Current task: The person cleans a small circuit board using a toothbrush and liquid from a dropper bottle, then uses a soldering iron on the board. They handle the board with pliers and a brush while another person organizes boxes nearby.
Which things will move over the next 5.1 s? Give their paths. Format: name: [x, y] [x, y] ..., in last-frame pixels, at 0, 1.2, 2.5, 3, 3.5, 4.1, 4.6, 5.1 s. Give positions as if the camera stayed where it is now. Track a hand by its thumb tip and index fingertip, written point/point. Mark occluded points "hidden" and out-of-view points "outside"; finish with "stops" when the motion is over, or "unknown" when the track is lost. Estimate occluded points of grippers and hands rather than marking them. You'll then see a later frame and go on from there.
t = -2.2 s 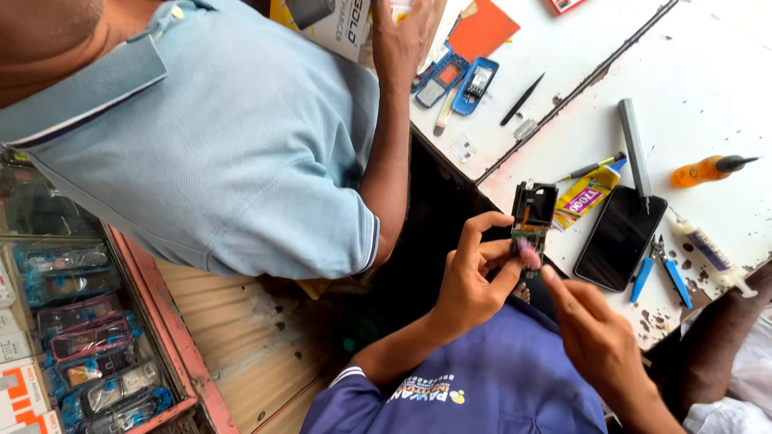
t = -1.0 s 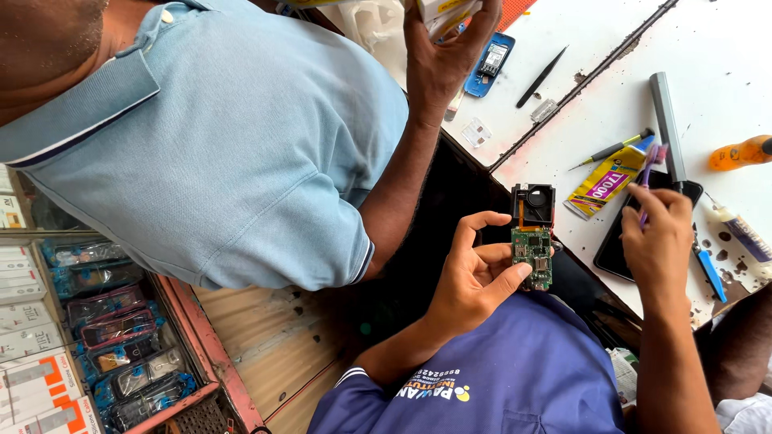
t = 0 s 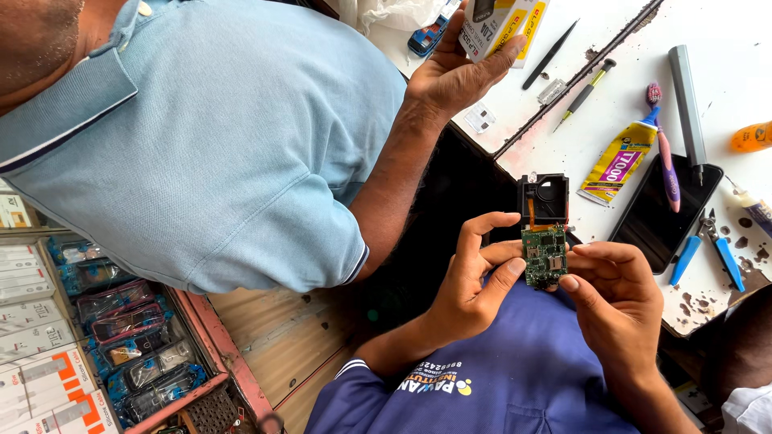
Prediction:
green phone circuit board with black speaker housing: [544, 230] [558, 233] [560, 238] [552, 237] [545, 231] [553, 222] [566, 231] [563, 231]
orange dropper bottle with black nozzle: [754, 137] [754, 137] [754, 137] [754, 137] outside [689, 323] [685, 323] [681, 327]
left hand: [520, 264]/[515, 217] [534, 264]/[532, 220] [523, 260]/[560, 232] [529, 254]/[564, 197] [527, 247]/[557, 200] [536, 233]/[572, 190] [546, 245]/[582, 210] [544, 242]/[578, 204]
right hand: [571, 279]/[584, 250] [583, 283]/[598, 256] [585, 292]/[602, 266] [636, 266]/[648, 255] [746, 163]/outside [689, 340]/[728, 310] [686, 340]/[718, 307] [689, 347]/[714, 312]

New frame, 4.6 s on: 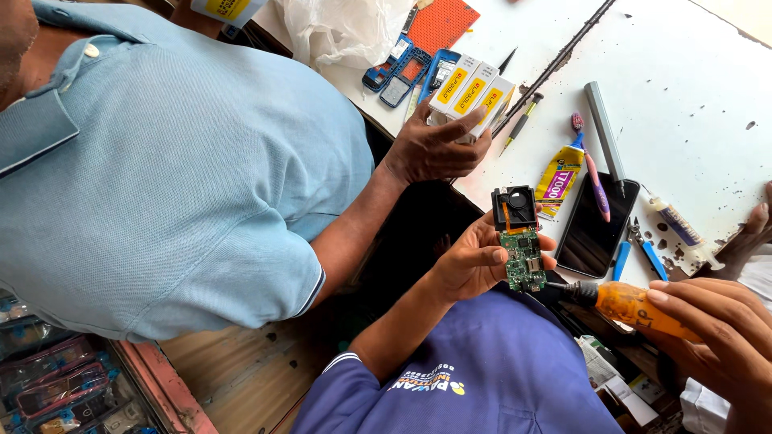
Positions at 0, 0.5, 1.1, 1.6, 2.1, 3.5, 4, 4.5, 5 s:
green phone circuit board with black speaker housing: [519, 237] [516, 238] [515, 236] [501, 237] [499, 244] [480, 230] [488, 228] [495, 234] [497, 238]
pink and purple toothbrush: [591, 169] [591, 169] [591, 169] [591, 169] [591, 169] [585, 171] [560, 259] [558, 247] [558, 241]
orange dropper bottle with black nozzle: [630, 305] [624, 310] [651, 309] [694, 150] [684, 170] stops
left hand: [504, 253]/[529, 217] [501, 250]/[525, 212] [501, 251]/[524, 210] [509, 268]/[513, 207] [515, 275]/[503, 218] [508, 254]/[478, 206] [522, 240]/[491, 207] [528, 247]/[497, 216] [531, 249]/[499, 219]
right hand: [636, 322]/[654, 288] [640, 328]/[652, 293] [657, 313]/[688, 286] [666, 159]/[702, 140] [610, 186]/[638, 165] [580, 191]/[591, 175] [550, 298]/[564, 268] [544, 285]/[550, 251] [547, 287]/[557, 255]

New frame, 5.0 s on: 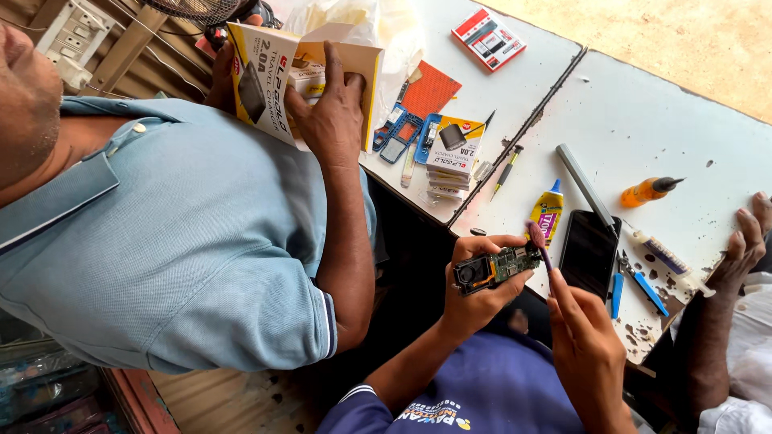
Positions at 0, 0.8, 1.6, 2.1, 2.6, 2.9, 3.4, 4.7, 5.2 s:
pink and purple toothbrush: [549, 264] [546, 263] [548, 279] [543, 288] [547, 288] [550, 272] [549, 256] [554, 273] [556, 267]
left hand: [529, 274]/[495, 249] [528, 272]/[496, 246] [530, 265]/[496, 241] [523, 260]/[493, 236] [532, 261]/[497, 244] [533, 267]/[502, 252] [534, 261]/[503, 252] [533, 270]/[501, 243] [531, 271]/[500, 243]

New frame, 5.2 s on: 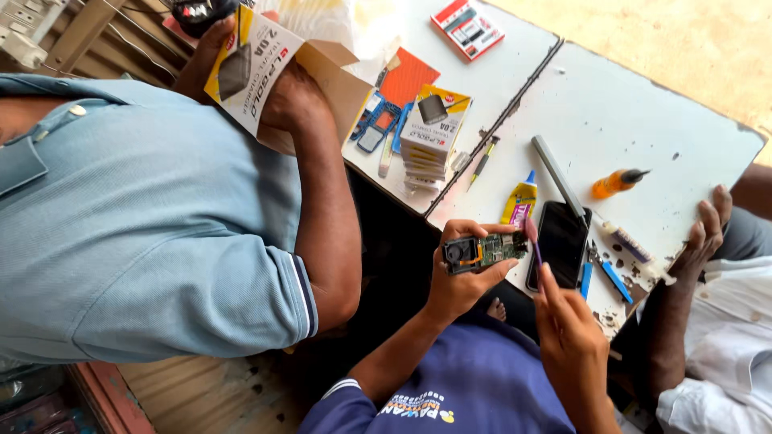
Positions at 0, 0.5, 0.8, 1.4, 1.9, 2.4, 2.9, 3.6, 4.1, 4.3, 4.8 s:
green phone circuit board with black speaker housing: [482, 251] [489, 256] [502, 258] [510, 263] [486, 251] [496, 257] [473, 291] [489, 325] [499, 333] stops
pink and purple toothbrush: [538, 258] [547, 269] [540, 262] [545, 250] [535, 246] [554, 224] [553, 205] [534, 213] stops
left hand: [514, 262]/[483, 235] [521, 263]/[487, 238] [524, 249]/[495, 249] [529, 253]/[505, 256] [516, 257]/[483, 236] [523, 270]/[492, 242] [504, 312]/[469, 270] [520, 351]/[484, 299] [531, 362]/[495, 307] stops
right hand: [532, 306]/[540, 270] [538, 315]/[549, 282] [531, 316]/[542, 279] [530, 299]/[537, 262] [530, 308]/[537, 271] [553, 279]/[561, 247] [550, 237]/[560, 210] [565, 346]/[576, 308] [563, 350]/[574, 315] [563, 348]/[572, 313] [562, 344]/[567, 313]

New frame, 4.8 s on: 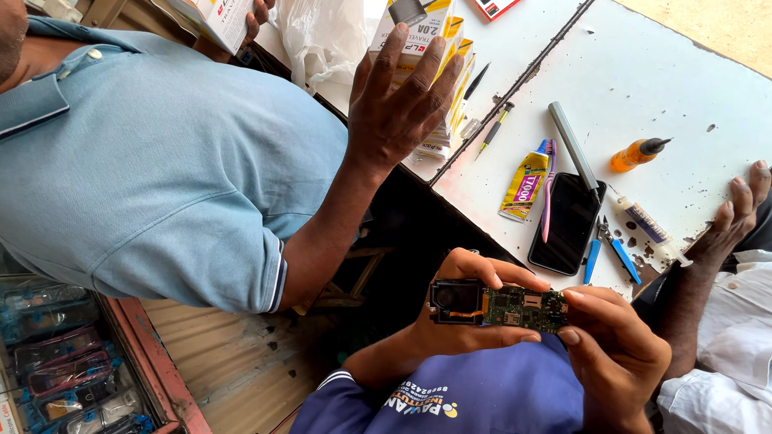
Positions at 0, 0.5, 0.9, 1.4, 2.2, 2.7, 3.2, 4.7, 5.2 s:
green phone circuit board with black speaker housing: [497, 306] [499, 297] [495, 280] [479, 284] [490, 339] [494, 349] [491, 353] [477, 377] [476, 382]
left hand: [529, 340]/[495, 280] [527, 326]/[499, 272] [517, 306]/[504, 252] [483, 314]/[497, 250] [488, 386]/[509, 322] [484, 402]/[511, 336] [484, 404]/[509, 344] [469, 396]/[502, 363] [466, 401]/[502, 370]
right hand: [566, 328]/[576, 297] [566, 318]/[575, 288] [555, 309]/[562, 282] [522, 321]/[532, 299] [481, 388]/[501, 370] [478, 401]/[491, 387] [477, 408]/[491, 393] [469, 420]/[484, 411] [468, 426]/[484, 417]

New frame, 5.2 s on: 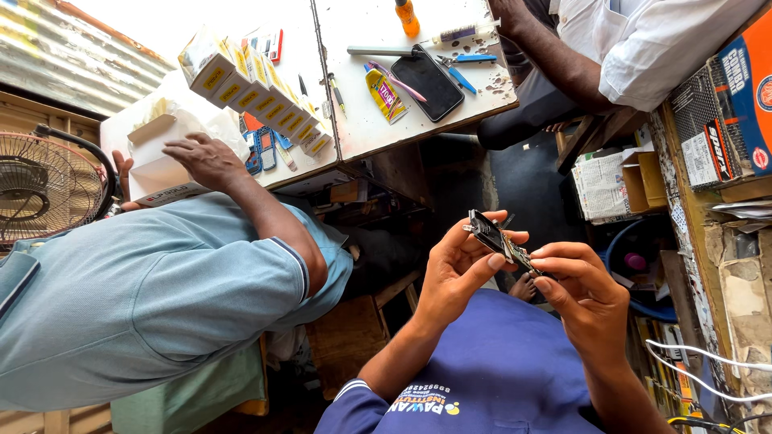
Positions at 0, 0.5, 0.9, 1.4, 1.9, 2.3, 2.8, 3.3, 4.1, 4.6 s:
green phone circuit board with black speaker housing: [501, 242] [497, 238] [502, 235] [502, 238] [481, 227] [461, 220] [494, 221] [487, 217] [515, 212] [477, 177]
black corded hot-air soldering tool: hidden hidden hidden hidden hidden outside outside outside [632, 407] [586, 266]
left hand: [500, 256]/[501, 213] [481, 234]/[506, 216] [487, 232]/[509, 214] [511, 255]/[501, 212] [487, 237]/[479, 204] [465, 228]/[465, 200] [497, 228]/[498, 204] [491, 223]/[493, 200] [519, 218]/[523, 194] [479, 180]/[477, 153]
right hand: [538, 279]/[538, 260] [534, 278]/[534, 258] [524, 284]/[530, 260] [512, 280]/[519, 263] [554, 281]/[558, 266] [663, 403]/[676, 398] outside outside [572, 358]/[588, 350] [603, 284]/[613, 272]

